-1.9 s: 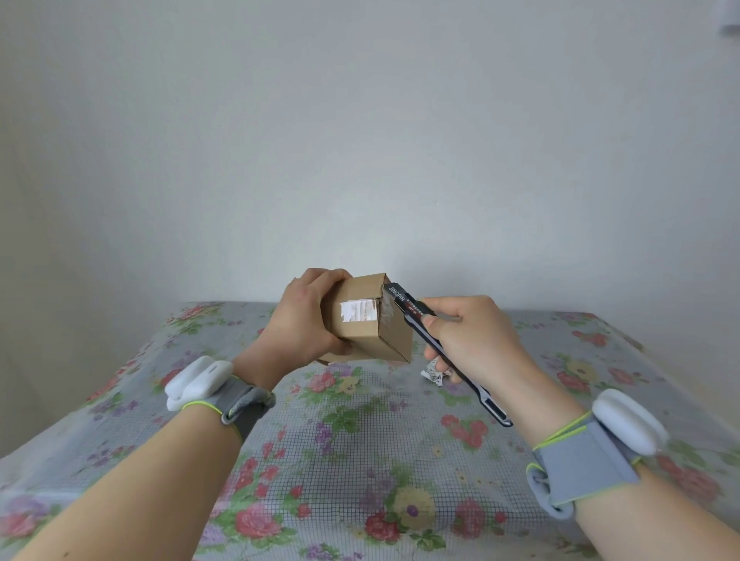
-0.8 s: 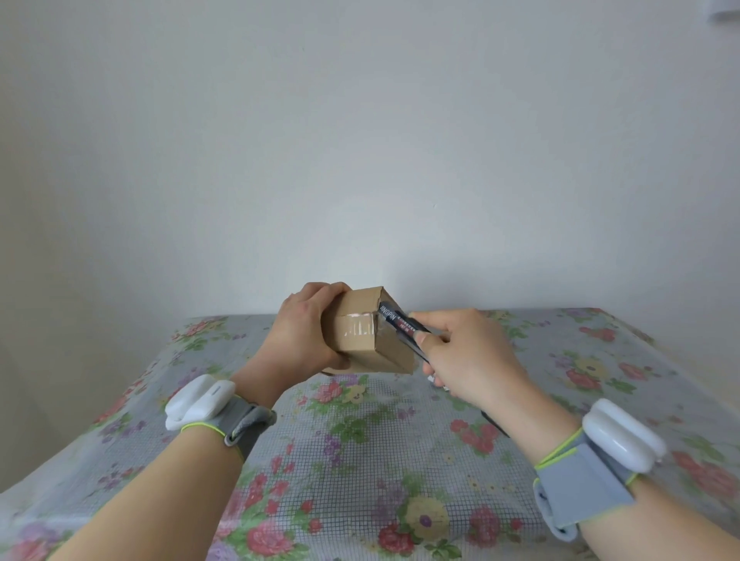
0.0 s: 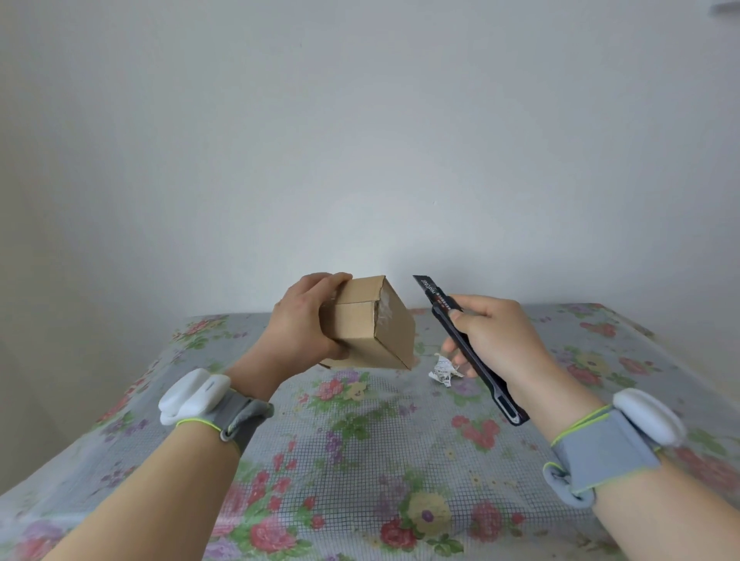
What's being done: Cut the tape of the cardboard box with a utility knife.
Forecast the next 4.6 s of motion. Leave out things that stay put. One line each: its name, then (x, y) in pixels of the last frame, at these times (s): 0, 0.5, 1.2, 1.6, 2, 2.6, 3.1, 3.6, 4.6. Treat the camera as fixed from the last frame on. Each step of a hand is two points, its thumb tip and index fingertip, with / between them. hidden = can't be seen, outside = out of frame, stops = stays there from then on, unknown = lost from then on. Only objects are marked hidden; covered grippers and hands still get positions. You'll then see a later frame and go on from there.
small brown cardboard box: (367, 325) (333, 348) (361, 358) (374, 368) (345, 364) (349, 357) (352, 357) (354, 359) (359, 363)
black utility knife: (469, 349) (470, 370) (464, 387) (483, 391) (467, 384) (452, 381) (454, 390) (464, 386) (495, 386)
left hand: (351, 352)/(347, 275) (337, 304)/(311, 296) (335, 348)/(345, 306) (342, 357)/(396, 305) (361, 375)/(373, 305) (368, 379)/(371, 299) (367, 379)/(372, 301) (368, 380)/(372, 302) (375, 358)/(362, 302)
right hand: (450, 309)/(437, 293) (450, 330)/(436, 316) (447, 349)/(435, 335) (463, 351)/(449, 338) (442, 342)/(430, 324) (431, 341)/(418, 321) (425, 352)/(409, 331) (430, 351)/(407, 338) (466, 342)/(457, 335)

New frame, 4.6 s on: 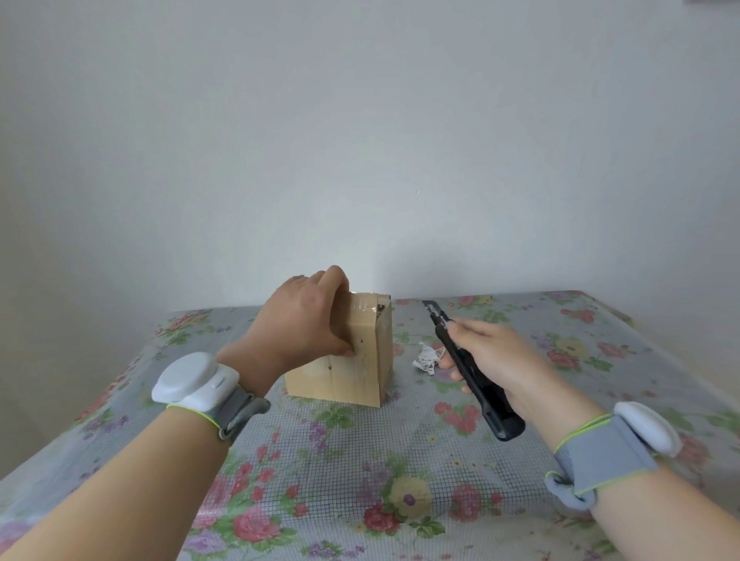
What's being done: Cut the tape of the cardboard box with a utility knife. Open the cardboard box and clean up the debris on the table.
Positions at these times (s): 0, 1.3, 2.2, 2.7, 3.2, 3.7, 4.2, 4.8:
small brown cardboard box: (341, 353) (336, 345) (327, 322) (334, 356) (337, 360) (342, 376) stops
black utility knife: (472, 370) (513, 361) (511, 370) stops
left hand: (357, 347)/(343, 292) (279, 275)/(281, 303) (282, 325)/(288, 308) (327, 354)/(285, 322) (285, 379)/(317, 325) (324, 396)/(326, 378) (317, 398)/(327, 378) (311, 397)/(327, 379)
right hand: (447, 330)/(438, 323) (518, 378)/(502, 332) (352, 330)/(364, 301) (337, 334)/(369, 321) (392, 376)/(382, 338) (416, 372)/(418, 341) (434, 356)/(437, 363) (415, 362)/(423, 363)

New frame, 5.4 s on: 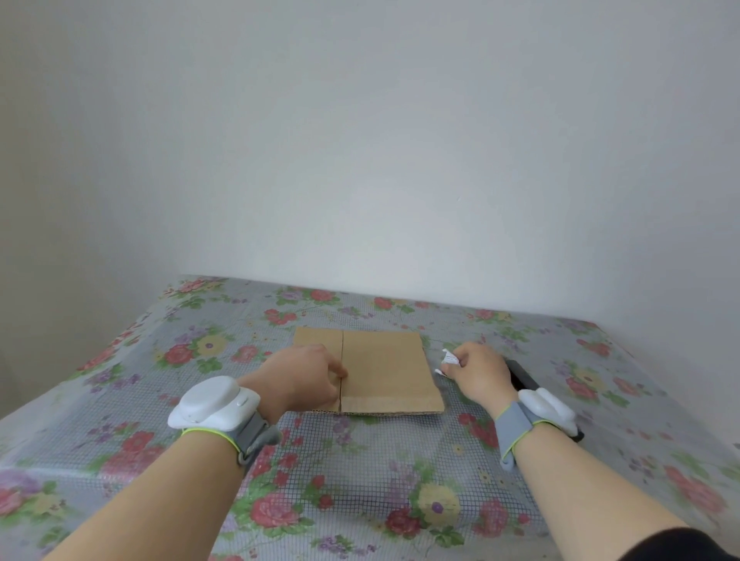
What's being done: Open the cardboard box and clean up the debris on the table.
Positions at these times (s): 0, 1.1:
crumpled white paper scraps: (449, 361) (407, 368)
left hand: (336, 384)/(352, 369) (335, 393)/(302, 344)
right hand: (441, 361)/(453, 374) (397, 367)/(431, 369)

